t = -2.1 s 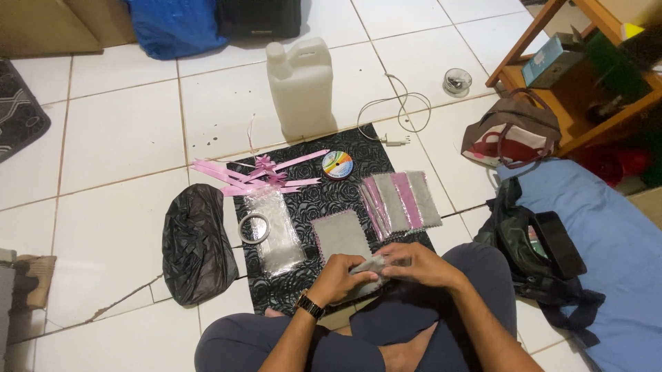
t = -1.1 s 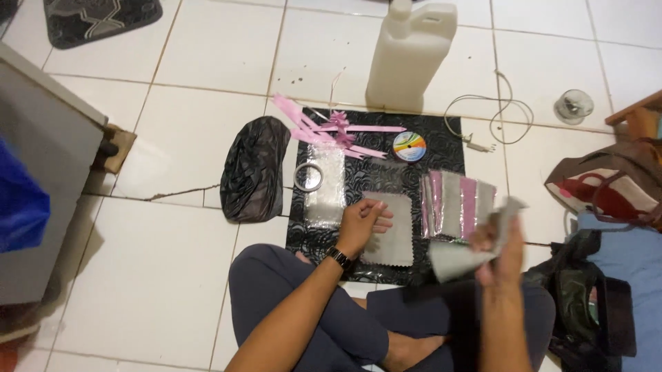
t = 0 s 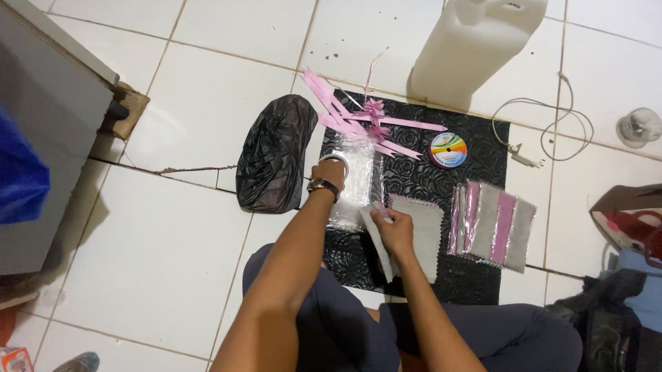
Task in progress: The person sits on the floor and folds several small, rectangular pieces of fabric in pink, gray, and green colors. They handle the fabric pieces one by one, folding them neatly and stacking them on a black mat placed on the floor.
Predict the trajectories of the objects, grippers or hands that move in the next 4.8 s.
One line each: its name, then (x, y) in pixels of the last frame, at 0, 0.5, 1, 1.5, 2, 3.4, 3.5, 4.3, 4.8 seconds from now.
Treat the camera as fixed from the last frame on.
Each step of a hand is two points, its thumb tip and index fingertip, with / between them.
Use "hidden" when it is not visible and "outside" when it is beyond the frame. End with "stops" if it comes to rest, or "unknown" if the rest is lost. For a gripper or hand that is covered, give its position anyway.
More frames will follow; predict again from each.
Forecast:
gray and pink cloth: (379, 240) (371, 237) (436, 237) (435, 263) (449, 252) (408, 242) (411, 239) stops
left hand: (337, 178)/(338, 176) (343, 178)/(344, 173) (417, 191)/(415, 192) (442, 248)/(437, 238) (447, 250)/(447, 244) (392, 227)/(393, 223) (394, 223)/(394, 219) (424, 242)/(431, 227) (431, 244)/(430, 219)
right hand: (373, 215)/(378, 214) (366, 213)/(371, 211) (450, 220)/(454, 228) (455, 238)/(457, 233) (465, 239)/(462, 239) (431, 245)/(430, 240) (434, 240)/(434, 236) (484, 245)/(485, 239) (492, 237)/(513, 237)

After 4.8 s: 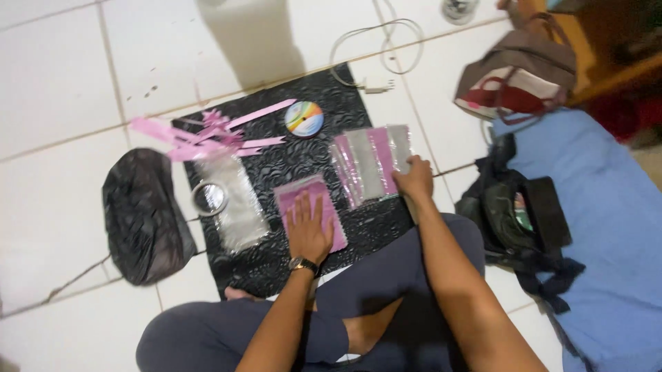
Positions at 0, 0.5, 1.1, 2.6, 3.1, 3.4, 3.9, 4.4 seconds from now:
gray and pink cloth: (402, 153) (412, 152) (325, 295) (366, 340) (358, 334) (350, 329) (349, 299) (368, 264)
clear plastic sleeve: (402, 153) (410, 146) (318, 285) (367, 327) (360, 323) (357, 313) (335, 324) (292, 304)
left hand: (330, 217)/(319, 195) (325, 217)/(314, 198) (307, 273)/(312, 273) (365, 330)/(362, 318) (361, 324)/(359, 317) (353, 324)/(347, 318) (338, 321)/(335, 314) (284, 258)/(288, 242)
right hand: (390, 174)/(408, 163) (419, 164)/(416, 157) (342, 312)/(340, 307) (387, 306)/(368, 311) (367, 317)/(360, 312) (373, 304)/(375, 300) (383, 270)/(377, 257) (358, 205)/(346, 210)

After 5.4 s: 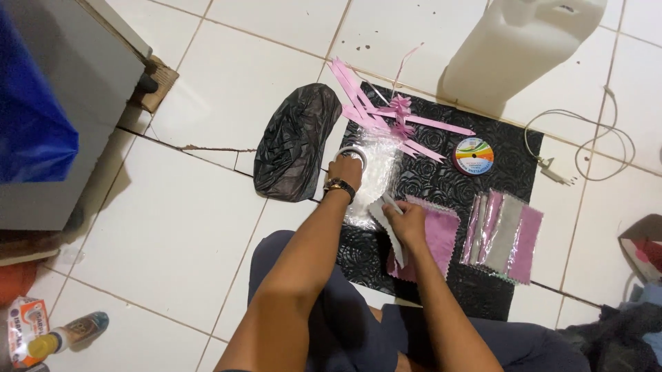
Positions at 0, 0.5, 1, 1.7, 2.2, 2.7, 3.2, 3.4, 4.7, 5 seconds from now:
gray and pink cloth: (390, 227) (388, 219) (450, 235) (427, 249) (421, 231) (420, 231) (430, 238) stops
gray and pink cloth: (504, 235) (504, 235) (504, 235) (504, 235) (504, 235) (504, 235) (504, 235) (504, 235) (445, 318) (433, 333)
clear plastic sleeve: (367, 184) (363, 180) (374, 172) stops
clear plastic sleeve: (504, 235) (504, 235) (504, 235) (504, 235) (504, 235) (504, 235) (504, 235) (504, 235) (454, 311) (452, 325)
left hand: (354, 173)/(354, 172) (353, 167)/(352, 167) (438, 246)/(438, 240) (436, 254)/(433, 248) (409, 225)/(403, 219) (409, 234)/(401, 222) (422, 236)/(428, 225) (452, 250)/(460, 236) (467, 327)/(463, 323) (461, 349)/(456, 335)
right hand: (388, 209)/(387, 209) (390, 202)/(393, 202) (467, 226)/(466, 227) (470, 245)/(450, 252) (444, 244)/(450, 239) (455, 233)/(458, 232) (478, 232)/(480, 224) (523, 246)/(525, 241) (505, 330)/(485, 313) (544, 303)/(557, 291)

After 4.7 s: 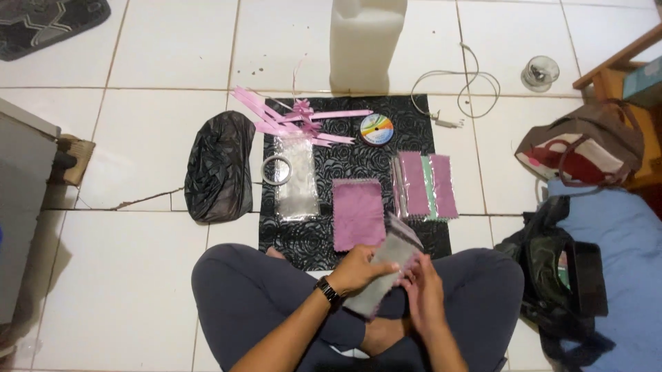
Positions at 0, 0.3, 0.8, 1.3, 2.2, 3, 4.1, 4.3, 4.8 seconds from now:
gray and pink cloth: (383, 273) (373, 288) (377, 303) (380, 305) (388, 310) (444, 335) (419, 323) (407, 314) (408, 267)
clear plastic sleeve: (388, 263) (385, 275) (393, 293) (396, 297) (395, 308) (454, 341) (431, 328) (417, 319) (409, 268)
left hand: (392, 269)/(391, 268) (391, 289)/(388, 280) (391, 312)/(383, 305) (397, 314)/(381, 309) (400, 311)/(399, 302) (352, 348)/(348, 354) (365, 355)/(363, 349) (400, 332)/(407, 256) (407, 273)/(406, 264)
right hand: (427, 260)/(411, 253) (435, 221)/(442, 208) (434, 258)/(426, 241) (435, 281)/(424, 282) (421, 296)/(412, 292) (473, 350)/(455, 345) (435, 330)/(424, 324) (437, 324)/(424, 316) (439, 270)/(431, 260)

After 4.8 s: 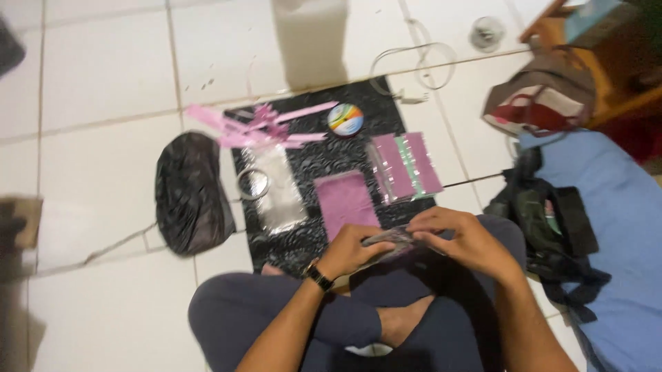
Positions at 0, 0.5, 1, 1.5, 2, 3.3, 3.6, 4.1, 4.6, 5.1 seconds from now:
gray and pink cloth: (391, 242) (366, 249) (376, 222) (435, 209) (332, 236) (318, 217) (351, 204) (352, 213) stops
clear plastic sleeve: (391, 242) (376, 249) (353, 259) (348, 251) (303, 173) (265, 194) (276, 185) stops
left hand: (390, 248)/(388, 239) (384, 249)/(379, 244) (367, 241)/(365, 244) (354, 215)/(361, 217) (297, 178)/(309, 173) (270, 181)/(270, 182) (353, 207)/(347, 196) (334, 204)/(335, 204) (334, 211)/(319, 203) (327, 207)/(329, 200)
right hand: (419, 237)/(410, 231) (399, 239)/(392, 233) (424, 195)/(420, 188) (457, 164)/(451, 166) (328, 232)/(340, 237) (313, 205)/(318, 199) (360, 188)/(357, 195) (366, 201)/(368, 200) (368, 202)/(371, 197) (367, 190)/(367, 189)

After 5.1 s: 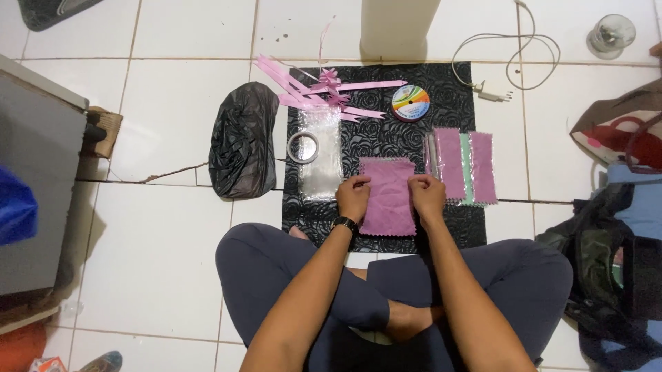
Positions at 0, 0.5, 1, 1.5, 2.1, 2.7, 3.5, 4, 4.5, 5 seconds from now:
pink cloth: (449, 162) (449, 162) (449, 162) (450, 158) (420, 219) (396, 225) (402, 246) (412, 240) (440, 227) (539, 254)
clear plastic sleeve: (449, 162) (449, 162) (449, 162) (450, 158) (418, 207) (401, 215) (417, 239) (417, 238) (399, 245) (396, 235)
left hand: (365, 188)/(369, 181) (396, 191)/(407, 181) (409, 199)/(408, 172) (407, 198)/(405, 173) (412, 200)/(414, 198) (412, 212)/(411, 204) (419, 254)/(406, 243) (416, 250)/(411, 242) (421, 241)/(404, 237) (409, 213)/(416, 210)
right hand: (411, 181)/(411, 180) (443, 176)/(443, 174) (464, 163)/(467, 159) (449, 171)/(450, 172) (442, 227)/(426, 225) (464, 215)/(452, 211) (452, 229)/(441, 221) (438, 238)/(435, 231) (463, 227)/(464, 216) (555, 216)/(545, 224)

